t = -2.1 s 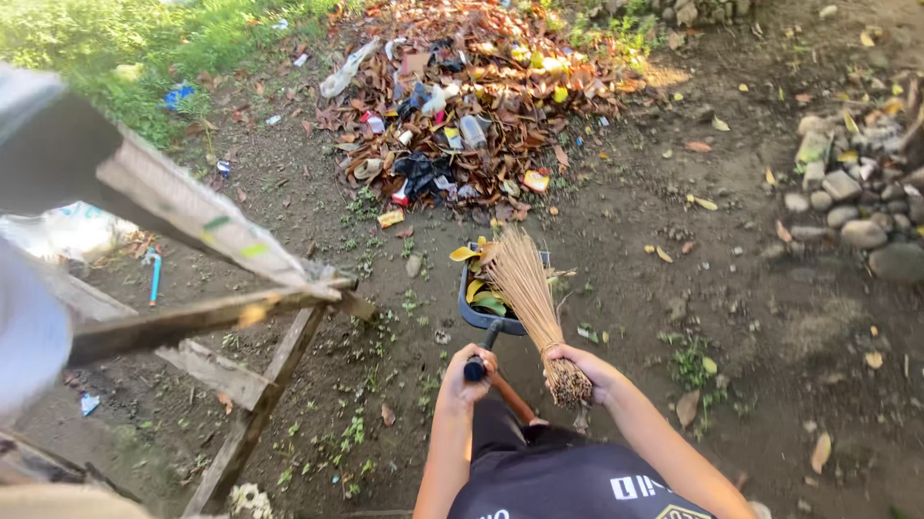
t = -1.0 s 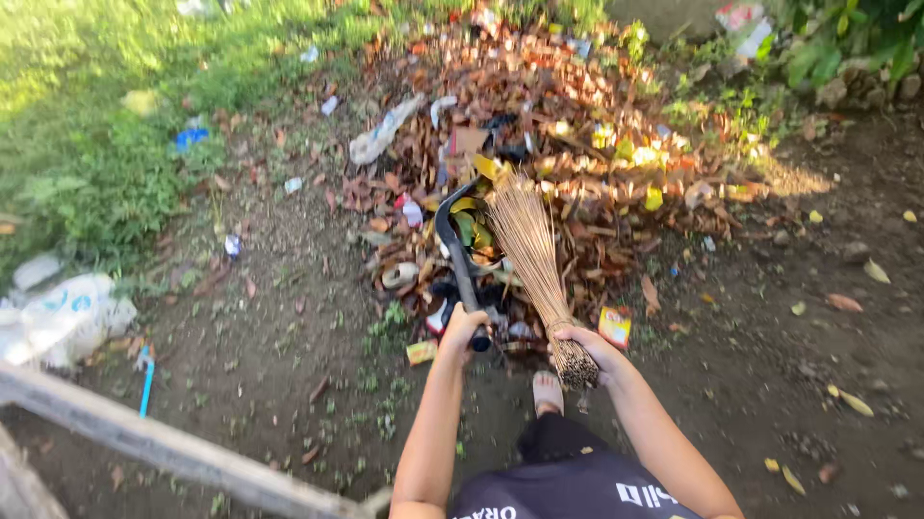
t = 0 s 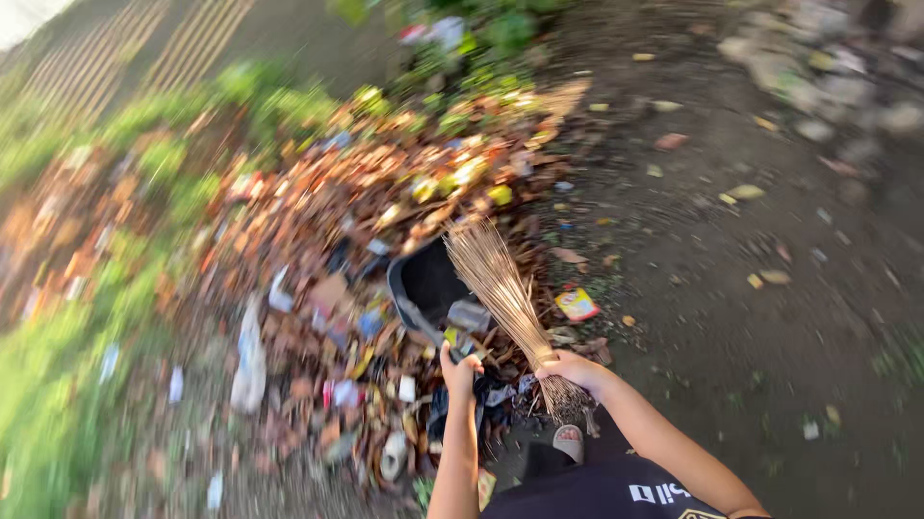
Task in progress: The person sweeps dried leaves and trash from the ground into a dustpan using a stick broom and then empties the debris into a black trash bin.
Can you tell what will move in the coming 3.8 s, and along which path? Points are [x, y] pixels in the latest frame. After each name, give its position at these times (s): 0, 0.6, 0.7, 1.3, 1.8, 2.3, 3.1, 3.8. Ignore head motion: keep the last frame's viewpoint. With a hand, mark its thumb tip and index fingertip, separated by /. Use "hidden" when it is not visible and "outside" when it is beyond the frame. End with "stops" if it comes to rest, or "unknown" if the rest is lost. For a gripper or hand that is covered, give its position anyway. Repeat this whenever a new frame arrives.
dark long-handled dustpan: [433, 285] [805, 411] [873, 440] outside outside outside outside outside
stick broom: [508, 306] outside outside outside outside outside outside outside
left hand: [474, 352]/[446, 334] [719, 400]/[718, 401] [777, 420]/[775, 420] outside outside outside outside outside
right hand: [540, 370]/[536, 365] outside outside outside outside outside outside outside

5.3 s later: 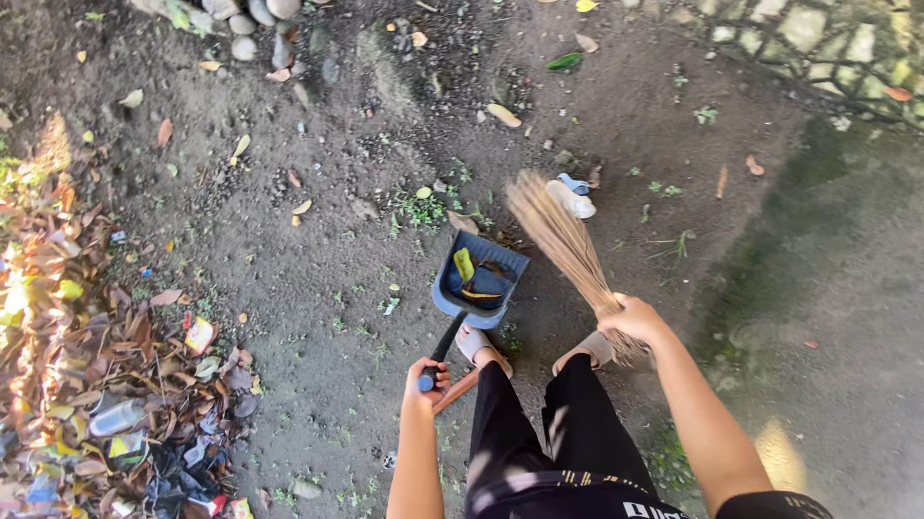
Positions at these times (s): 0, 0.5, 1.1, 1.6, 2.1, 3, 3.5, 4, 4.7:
dark long-handled dustpan: [479, 278] [387, 284] [382, 275] [384, 257] [387, 219] [359, 265] [346, 296] [331, 313] [302, 310]
stick broom: [569, 257] [455, 295] [459, 300] [496, 225] [497, 158] [415, 257] [454, 272] [410, 264] [361, 329]
left hand: [437, 354]/[442, 359] [374, 334]/[376, 340] [362, 333]/[364, 341] [336, 326]/[342, 331] [362, 291]/[367, 295] [359, 313]/[365, 318] [330, 355]/[334, 360] [323, 369]/[328, 375] [310, 385]/[318, 385]
right hand: [604, 330]/[611, 297] [487, 348]/[486, 337] [466, 355]/[472, 351] [528, 306]/[537, 277] [539, 210]/[540, 189] [467, 293]/[468, 276] [446, 322]/[455, 315] [432, 331]/[442, 318] [408, 364]/[412, 331]

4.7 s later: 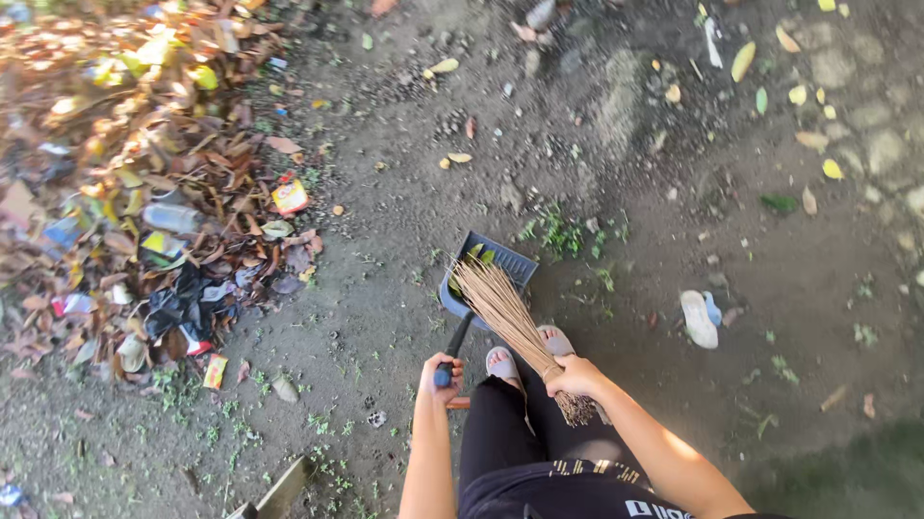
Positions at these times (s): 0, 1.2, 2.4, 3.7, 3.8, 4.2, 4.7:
dark long-handled dustpan: [487, 280] outside [309, 138] [293, 145] [302, 129] [297, 76] [309, 42]
stick broom: [514, 327] [48, 229] [433, 159] [313, 134] [286, 141] [432, 76] [372, 43]
left hand: [451, 350]/[457, 355] [93, 326]/[21, 328] [249, 184]/[252, 189] [268, 177]/[267, 178] [259, 169]/[259, 173] [250, 128]/[255, 131] [273, 68]/[275, 71]
right hand: [552, 394]/[557, 361] [123, 258]/[136, 250] [409, 180]/[411, 185] [319, 176]/[328, 177] [324, 176]/[330, 177] [417, 132]/[440, 126] [357, 92]/[376, 90]

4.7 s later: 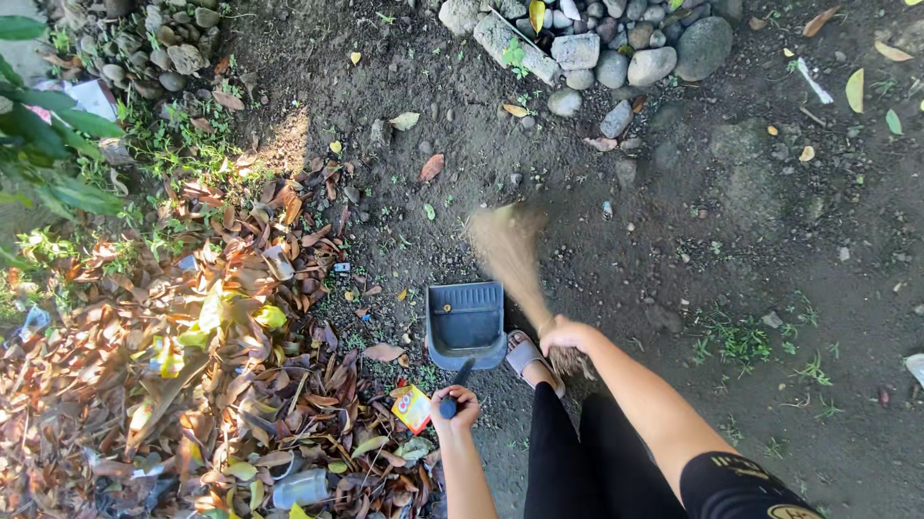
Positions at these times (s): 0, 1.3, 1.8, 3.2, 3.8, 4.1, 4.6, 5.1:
dark long-handled dustpan: [465, 324] [410, 273] [405, 273] [594, 289] outside outside outside outside
stick broom: [520, 280] [493, 170] [358, 328] [797, 456] outside outside outside outside
left hand: [443, 379]/[446, 380] [393, 331]/[396, 333] [394, 333]/[394, 333] [524, 389]/[523, 385] outside outside outside outside
right hand: [540, 353]/[547, 330] [516, 238]/[523, 219] [458, 332]/[435, 318] [755, 518]/[734, 503] outside outside outside outside

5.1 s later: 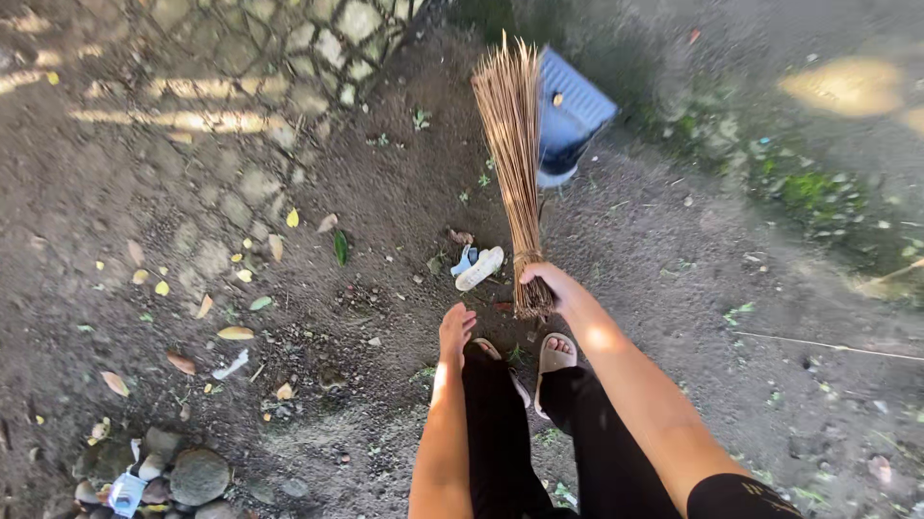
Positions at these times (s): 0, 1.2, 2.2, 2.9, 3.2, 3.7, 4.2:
dark long-handled dustpan: [566, 115] [566, 128] outside outside hidden hidden hidden
stick broom: [517, 173] [548, 211] outside outside outside hidden outside
small white and blue sandal: [478, 267] [471, 263] outside outside outside outside outside
left hand: [464, 305]/[466, 300] [461, 273]/[462, 268] outside outside outside outside outside
right hand: [528, 279]/[520, 271] [567, 313]/[546, 299] outside outside outside unknown

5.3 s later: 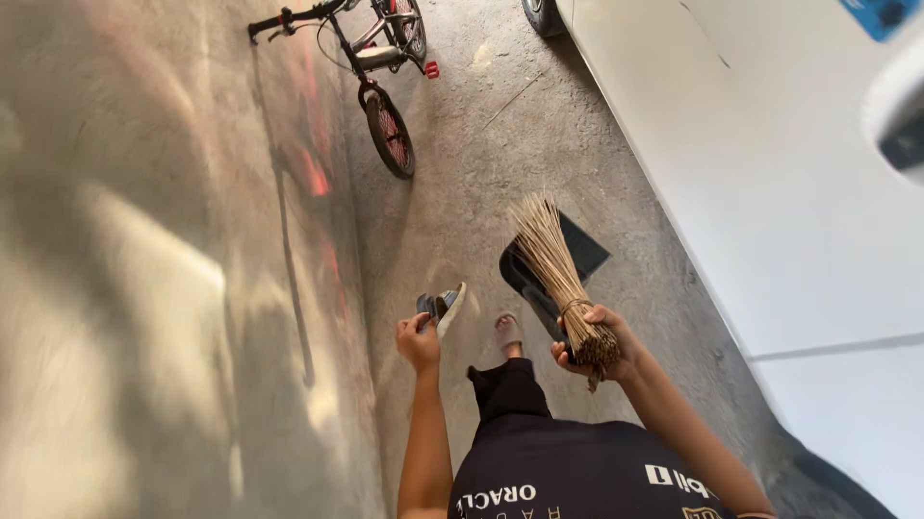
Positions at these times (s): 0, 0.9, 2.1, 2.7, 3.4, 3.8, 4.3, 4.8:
dark long-handled dustpan: [560, 259] outside outside outside outside outside outside outside
stick broom: [562, 284] outside outside outside outside outside outside outside
small white and blue sandal: [443, 307] outside outside outside outside outside outside outside
left hand: [433, 318]/[425, 313] outside outside outside outside outside outside outside
right hand: [586, 317]/[559, 324] outside outside outside outside outside outside outside

